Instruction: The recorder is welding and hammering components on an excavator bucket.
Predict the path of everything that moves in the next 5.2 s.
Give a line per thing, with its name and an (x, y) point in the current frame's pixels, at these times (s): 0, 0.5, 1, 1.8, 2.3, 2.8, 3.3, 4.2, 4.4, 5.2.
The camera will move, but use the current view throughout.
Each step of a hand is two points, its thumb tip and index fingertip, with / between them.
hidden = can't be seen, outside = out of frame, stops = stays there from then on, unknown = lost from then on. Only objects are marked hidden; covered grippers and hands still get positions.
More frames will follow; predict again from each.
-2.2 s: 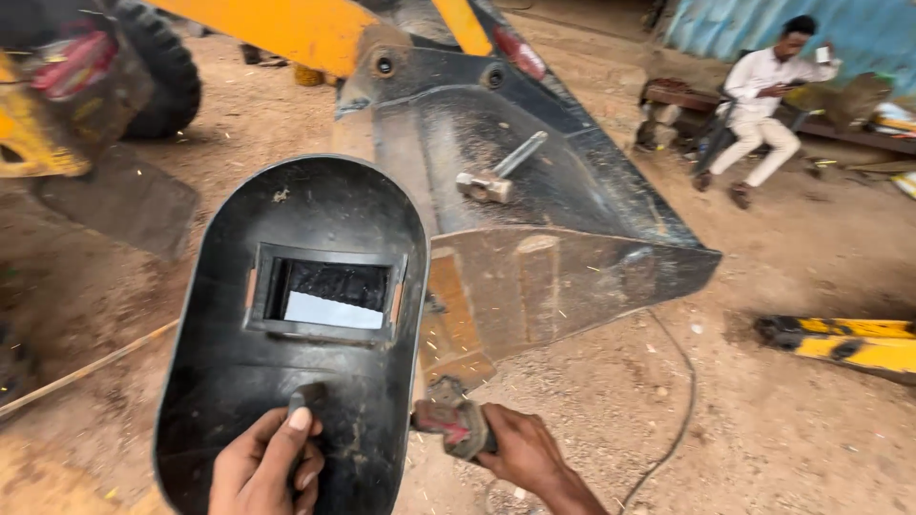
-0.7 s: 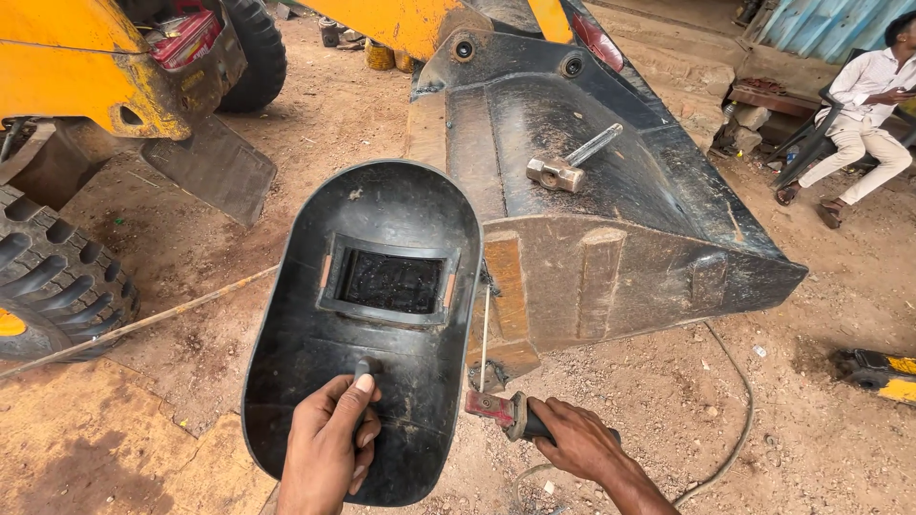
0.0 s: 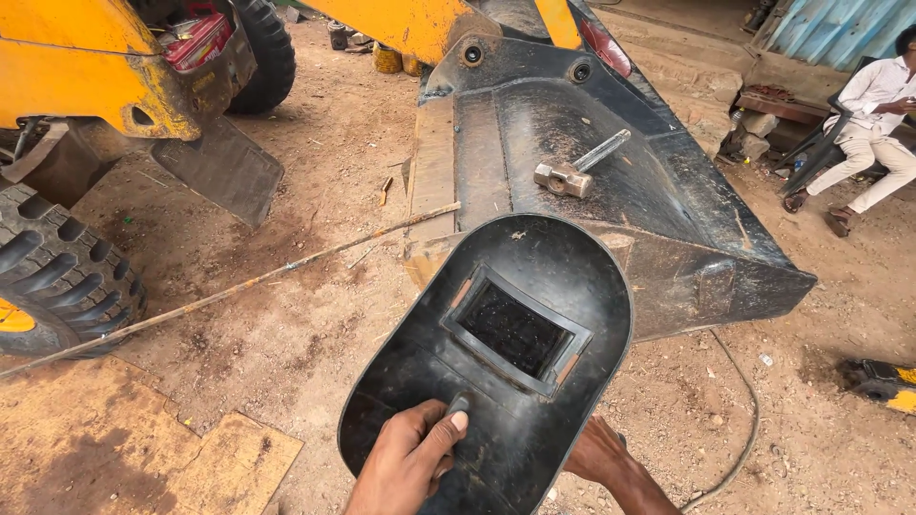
black handheld welding shield: (487, 372) (438, 362) (373, 343) (321, 452) (366, 388) (383, 403) (407, 367) (540, 359) (531, 360) (429, 365)
red and black electrode holder with welding rod: (526, 423) (530, 428) (535, 459) (569, 486) (567, 451) (557, 426) (556, 417) (596, 413) (590, 412) (548, 411)
left hand: (463, 411)/(459, 443) (427, 403)/(431, 430) (371, 379)/(385, 410) (348, 498)/outside (377, 417)/(395, 430) (403, 436)/(424, 450) (422, 403)/(442, 420) (534, 396)/(540, 425) (525, 397)/(531, 428) (440, 399)/(460, 421)
right hand: (544, 456)/(544, 432) (542, 446)/(541, 417) (565, 481)/(544, 436) (603, 514)/(578, 472) (601, 467)/(572, 426) (592, 437)/(565, 408) (590, 428)/(565, 399) (584, 419)/(588, 414) (580, 422)/(576, 414) (581, 425)/(558, 396)

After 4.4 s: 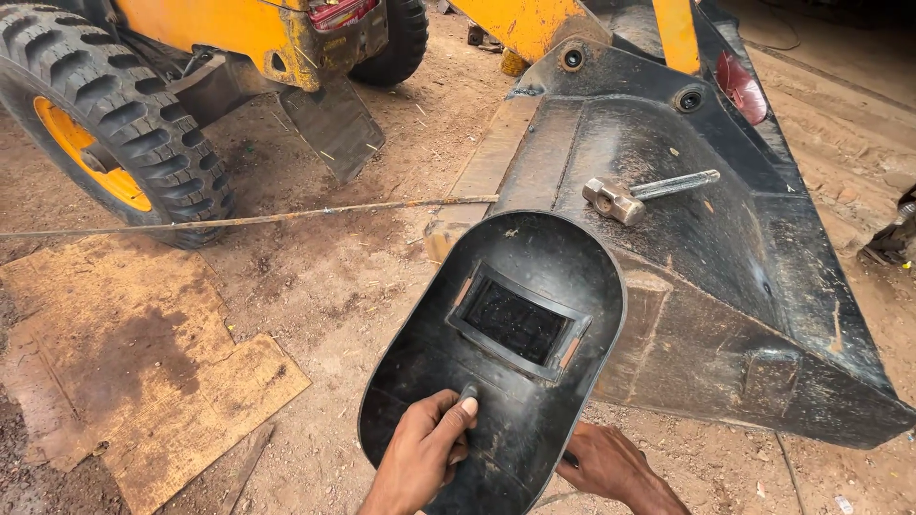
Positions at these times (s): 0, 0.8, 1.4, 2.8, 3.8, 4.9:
black handheld welding shield: (494, 366) (386, 331) (492, 371) (465, 364) (380, 329) (470, 364)
red and black electrode holder with welding rod: (568, 458) (525, 439) (568, 459) (544, 444) (523, 438) (549, 444)
left hand: (472, 400)/(469, 434) (383, 366)/(396, 395) (467, 404)/(464, 438) (441, 396)/(443, 427) (378, 366)/(390, 396) (450, 395)/(446, 430)
right hand: (553, 463)/(554, 454) (554, 468)/(541, 428) (551, 464)/(563, 459) (553, 462)/(541, 422) (553, 467)/(540, 428) (550, 458)/(543, 436)

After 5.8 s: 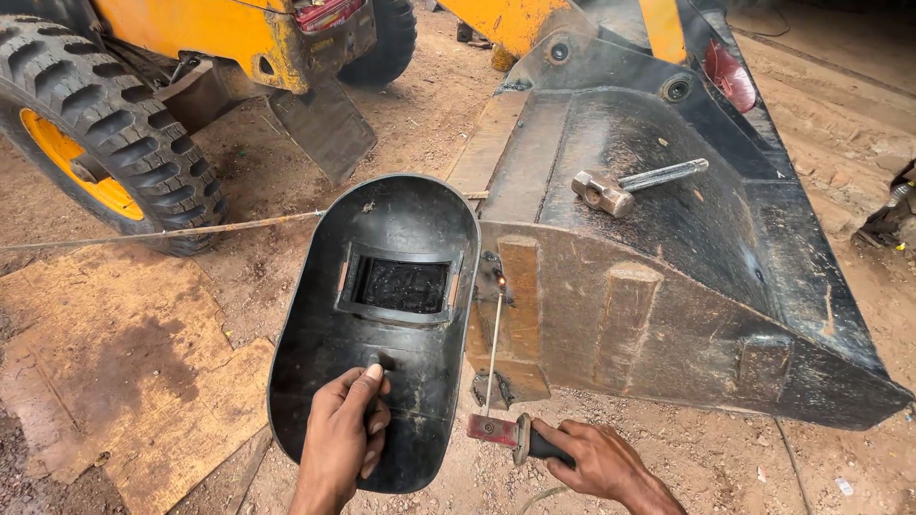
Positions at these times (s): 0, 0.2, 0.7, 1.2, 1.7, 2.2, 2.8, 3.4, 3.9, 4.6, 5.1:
black handheld welding shield: (375, 333) (377, 332) (381, 330) (434, 351) (461, 358) (376, 326) (427, 347) (454, 359) (390, 332) (425, 348) (455, 361)
red and black electrode holder with welding rod: (522, 438) (524, 439) (520, 428) (520, 423) (545, 434) (518, 423) (517, 422) (540, 429) (513, 422) (517, 417) (541, 429)
left hand: (373, 365)/(388, 395) (373, 366)/(390, 395) (378, 363)/(393, 393) (416, 377)/(422, 411) (442, 388)/(444, 422) (375, 362)/(391, 393) (412, 378)/(419, 411) (436, 387)/(439, 424) (387, 367)/(400, 398) (408, 379)/(416, 413) (439, 393)/(442, 426)
right hand: (549, 464)/(538, 422) (552, 467)/(539, 425) (550, 454)/(538, 415) (546, 451)/(535, 411) (545, 448)/(538, 426) (547, 449)/(533, 409) (545, 448)/(534, 409) (539, 445)/(539, 425) (543, 447)/(531, 407) (543, 443)/(532, 404) (535, 441)/(530, 418)

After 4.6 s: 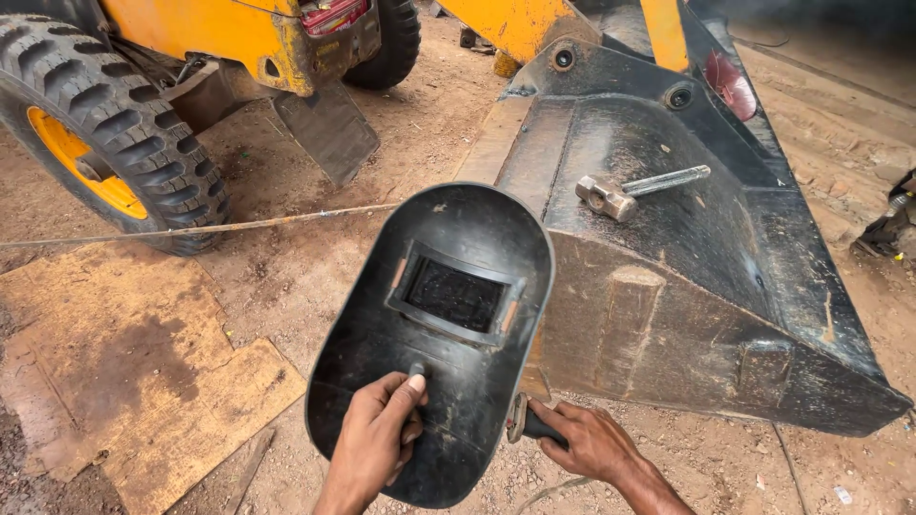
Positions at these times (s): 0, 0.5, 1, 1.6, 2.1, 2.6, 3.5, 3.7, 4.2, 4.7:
black handheld welding shield: (431, 345) (460, 359) (385, 338) (366, 335) (384, 336) (460, 360) (377, 324) (382, 326) (445, 353) (455, 358)
red and black electrode holder with welding rod: (518, 418) (543, 429) (510, 431) (508, 422) (505, 413) (542, 430) (505, 412) (505, 413) (524, 420) (530, 428)
left hand: (414, 376)/(421, 409) (443, 389)/(446, 422) (386, 377)/(395, 400) (371, 360)/(385, 392) (384, 363)/(397, 397) (444, 389)/(447, 418) (381, 353)/(394, 388) (383, 355)/(396, 392) (430, 384)/(436, 413) (439, 386)/(445, 420)
right hand: (544, 444)/(534, 404) (536, 441)/(531, 419) (536, 455)/(527, 409) (537, 449)/(527, 409) (535, 443)/(524, 402) (533, 436)/(522, 412) (534, 443)/(525, 403) (532, 442)/(525, 401) (528, 439)/(525, 400) (522, 437)/(529, 425)

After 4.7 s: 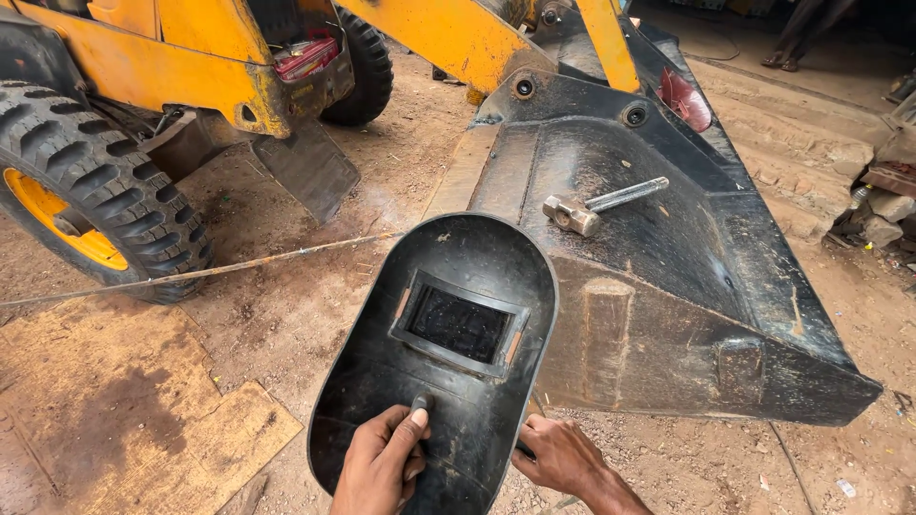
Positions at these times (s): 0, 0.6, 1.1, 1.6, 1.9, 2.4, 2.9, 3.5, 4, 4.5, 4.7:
black handheld welding shield: (434, 379) (352, 353) (393, 366) (427, 381) (410, 371) (360, 357) (379, 362) (422, 379) (377, 354) (360, 358) (385, 365)
red and black electrode holder with welding rod: (521, 445) (487, 431) (487, 426) (516, 443) (500, 432) (488, 431) (488, 423) (486, 425) (485, 427) (492, 419) (491, 419)
left hand: (419, 409)/(427, 442) (354, 384)/(371, 418) (385, 392)/(393, 429) (413, 409)/(421, 441) (400, 402)/(407, 433) (361, 386)/(378, 419) (372, 395)/(388, 424) (421, 396)/(421, 412) (382, 391)/(391, 419) (364, 386)/(378, 416) (383, 399)/(392, 425)
right hand: (513, 455)/(520, 442) (516, 457)/(506, 417) (513, 453)/(508, 416) (510, 450)/(512, 434) (515, 456)/(511, 424) (515, 457)/(507, 416) (514, 450)/(509, 412) (509, 435)/(504, 420) (510, 455)/(505, 411) (515, 447)/(508, 405) (517, 443)/(511, 402)

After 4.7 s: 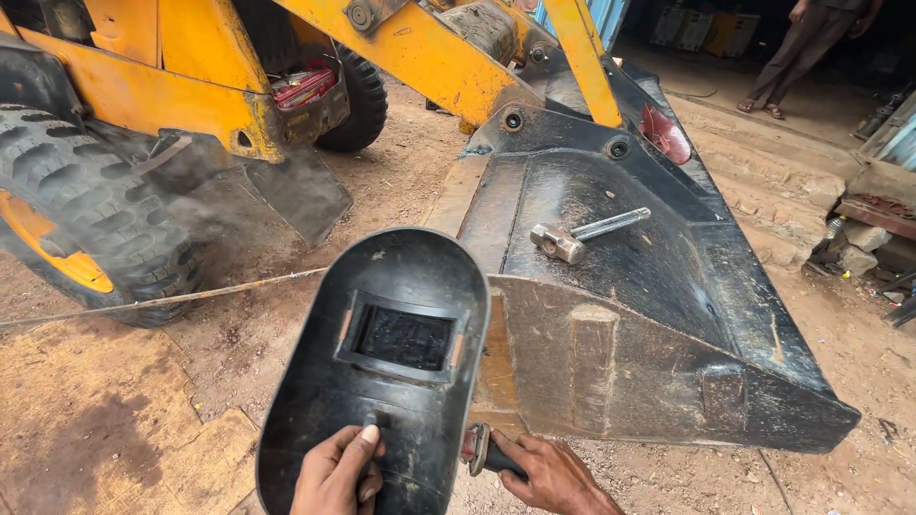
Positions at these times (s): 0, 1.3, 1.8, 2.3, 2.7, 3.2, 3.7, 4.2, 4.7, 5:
black handheld welding shield: (374, 393) hidden hidden (311, 476) (316, 431) (333, 399) (392, 401) (410, 403) (375, 396) (323, 391)
red and black electrode holder with welding rod: (479, 449) hidden hidden outside (478, 482) (478, 464) (493, 466) (567, 476) (473, 480) (478, 478)

